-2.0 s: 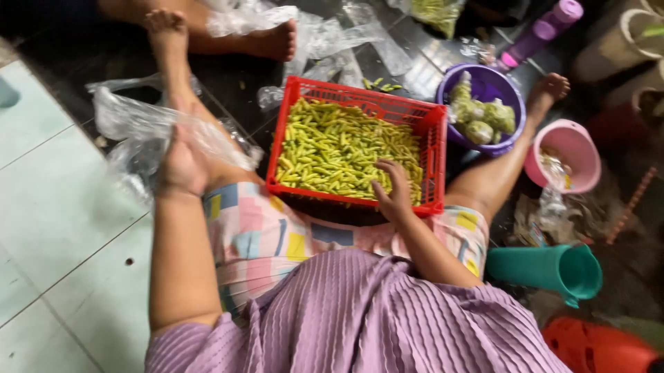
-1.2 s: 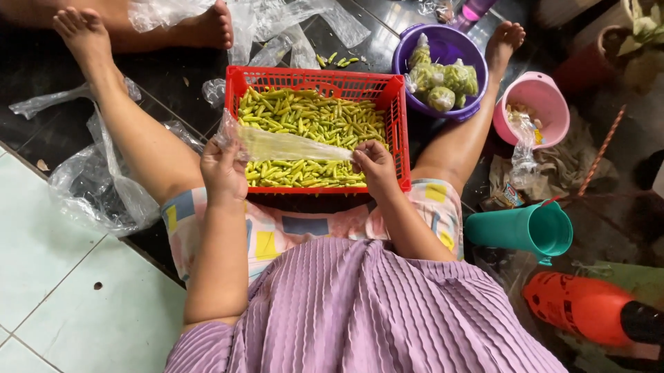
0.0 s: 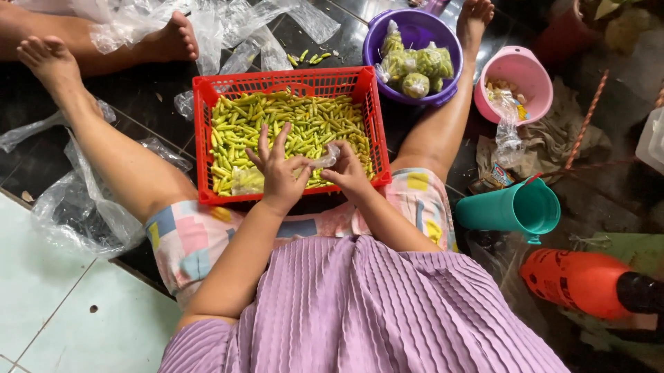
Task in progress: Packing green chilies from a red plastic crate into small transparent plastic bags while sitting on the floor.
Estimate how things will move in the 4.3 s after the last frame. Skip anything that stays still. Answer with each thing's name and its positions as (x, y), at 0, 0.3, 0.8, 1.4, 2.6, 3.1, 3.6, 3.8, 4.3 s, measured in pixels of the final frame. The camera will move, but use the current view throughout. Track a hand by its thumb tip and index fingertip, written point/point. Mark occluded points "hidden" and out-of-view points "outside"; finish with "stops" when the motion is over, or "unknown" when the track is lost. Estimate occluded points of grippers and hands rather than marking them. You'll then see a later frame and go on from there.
small transparent plastic bag: (314, 162) (306, 159) (315, 164) (277, 141) (269, 141) (266, 142) (258, 160) (284, 150) (277, 162)
left hand: (312, 164)/(312, 165) (302, 153)/(301, 159) (317, 165)/(307, 156) (302, 166)/(293, 170) (291, 182)/(295, 183) (302, 193)/(302, 180) (298, 177)/(289, 176) (299, 184)/(292, 181) (296, 180)/(297, 176)
right hand: (316, 175)/(326, 144) (333, 156)/(330, 152) (330, 161)/(323, 155) (293, 193)/(296, 166) (311, 168)/(311, 161) (318, 164)/(319, 153) (309, 169)/(311, 161) (318, 165)/(319, 156) (309, 167)/(312, 158)

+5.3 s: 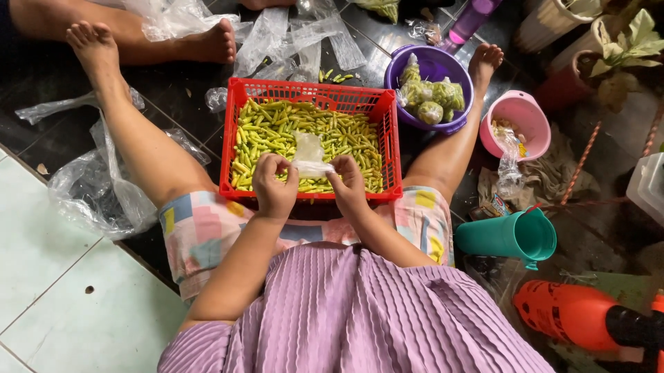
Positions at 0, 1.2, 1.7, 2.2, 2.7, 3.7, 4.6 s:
left hand: (290, 164)/(289, 167) (274, 148)/(267, 140) (267, 156)/(260, 138) (263, 161)/(259, 156) (262, 160)/(259, 160) (260, 154)/(256, 152) (339, 179)/(326, 139)
right hand: (328, 171)/(331, 165) (345, 193)/(333, 144) (354, 188)/(337, 143) (361, 167)/(348, 151) (362, 163)/(349, 143) (354, 156)/(355, 131) (332, 179)/(311, 156)

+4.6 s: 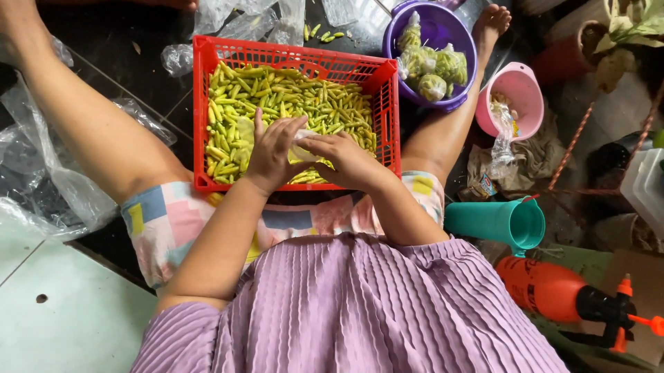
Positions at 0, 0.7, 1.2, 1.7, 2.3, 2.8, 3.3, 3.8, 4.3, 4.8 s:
small transparent plastic bag: (299, 145) (249, 137) (254, 140) (257, 139) (260, 140) (258, 138) (282, 132) (288, 133) (279, 132) (275, 133)
handful of green chilies: hidden hidden hidden hidden hidden (312, 149) (345, 111) (322, 96) (305, 101) (298, 103)
left hand: (320, 162)/(307, 115) (278, 141)/(226, 115) (281, 144)/(233, 117) (283, 145)/(238, 117) (283, 144)/(240, 117) (283, 143)/(239, 114) (300, 139)/(259, 104) (304, 136)/(268, 102) (301, 138)/(256, 101) (298, 138)/(253, 102)
right hand: (317, 167)/(293, 140) (295, 183)/(286, 137) (300, 173)/(298, 142) (302, 181)/(295, 142) (304, 176)/(302, 148) (308, 163)/(310, 142) (359, 95)/(344, 87) (334, 79)/(325, 66) (317, 76)/(314, 66) (309, 80)/(308, 73)

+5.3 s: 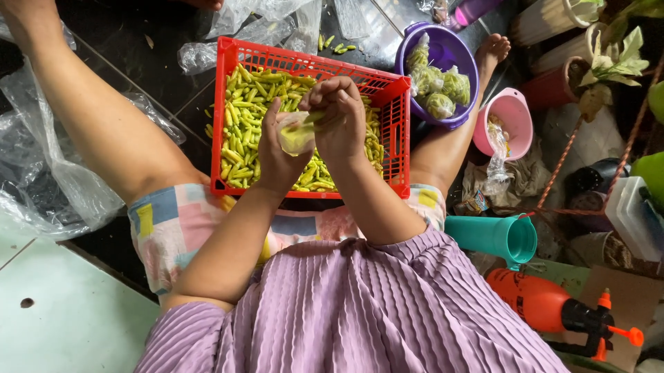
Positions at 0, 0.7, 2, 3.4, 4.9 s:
small transparent plastic bag: (296, 134) (284, 127) (296, 124) (311, 127) (308, 124)
handful of green chilies: hidden hidden hidden (352, 103) (317, 119)
left hand: (316, 140)/(277, 100) (298, 133)/(269, 96) (284, 129)/(290, 103) (300, 137)/(299, 106) (300, 137)/(295, 106)
right hand: (345, 92)/(331, 87) (302, 126)/(313, 86) (306, 130)/(312, 108) (378, 81)/(358, 69) (349, 94)/(347, 81)

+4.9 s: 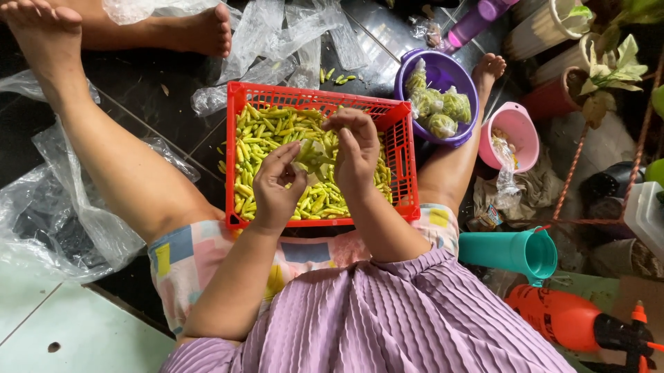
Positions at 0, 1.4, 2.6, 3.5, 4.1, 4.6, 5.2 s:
small transparent plastic bag: (310, 159) (293, 152) (287, 151) (291, 152) stops
left hand: (304, 171)/(296, 144) (278, 165)/(276, 144) (274, 165)/(272, 144) (278, 166)/(276, 145) stops
right hand: (344, 130)/(341, 117) (335, 121)/(331, 105) (293, 175)/(310, 149) (306, 182)/(311, 163) (311, 187)/(311, 164) (314, 183)/(313, 163) (358, 128)/(340, 121)

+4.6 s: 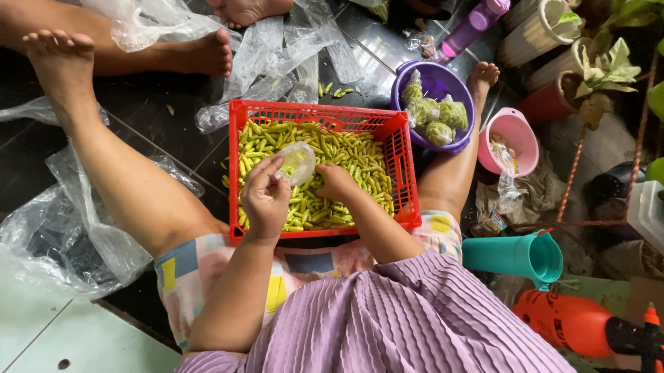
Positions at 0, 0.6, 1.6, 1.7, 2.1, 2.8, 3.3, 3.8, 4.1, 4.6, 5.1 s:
small transparent plastic bag: (296, 164) (297, 163) (300, 163) (301, 163) (307, 163) (305, 162) (303, 162) (272, 152) (268, 152) (270, 153) (275, 157)
handful of green chilies: hidden (344, 153) (359, 142) (357, 141) (355, 145) (332, 149) (305, 162) hidden hidden hidden hidden
left hand: (282, 178)/(280, 157) (283, 177)/(281, 157) (290, 179)/(284, 154) (291, 178)/(284, 154) (300, 179)/(290, 154) (301, 181)/(290, 155) (302, 181)/(288, 154) (270, 170)/(256, 143) (266, 171)/(251, 143) (268, 171)/(255, 144) (271, 173)/(259, 146)
right hand: (318, 193)/(316, 173) (358, 138)/(341, 132) (388, 133)/(361, 114) (384, 131)/(359, 112) (386, 128)/(362, 112) (360, 141)/(339, 126) (357, 143)/(335, 128) (309, 163)/(308, 147) (292, 206)/(290, 164) (299, 200)/(298, 177) (320, 185)/(316, 177)

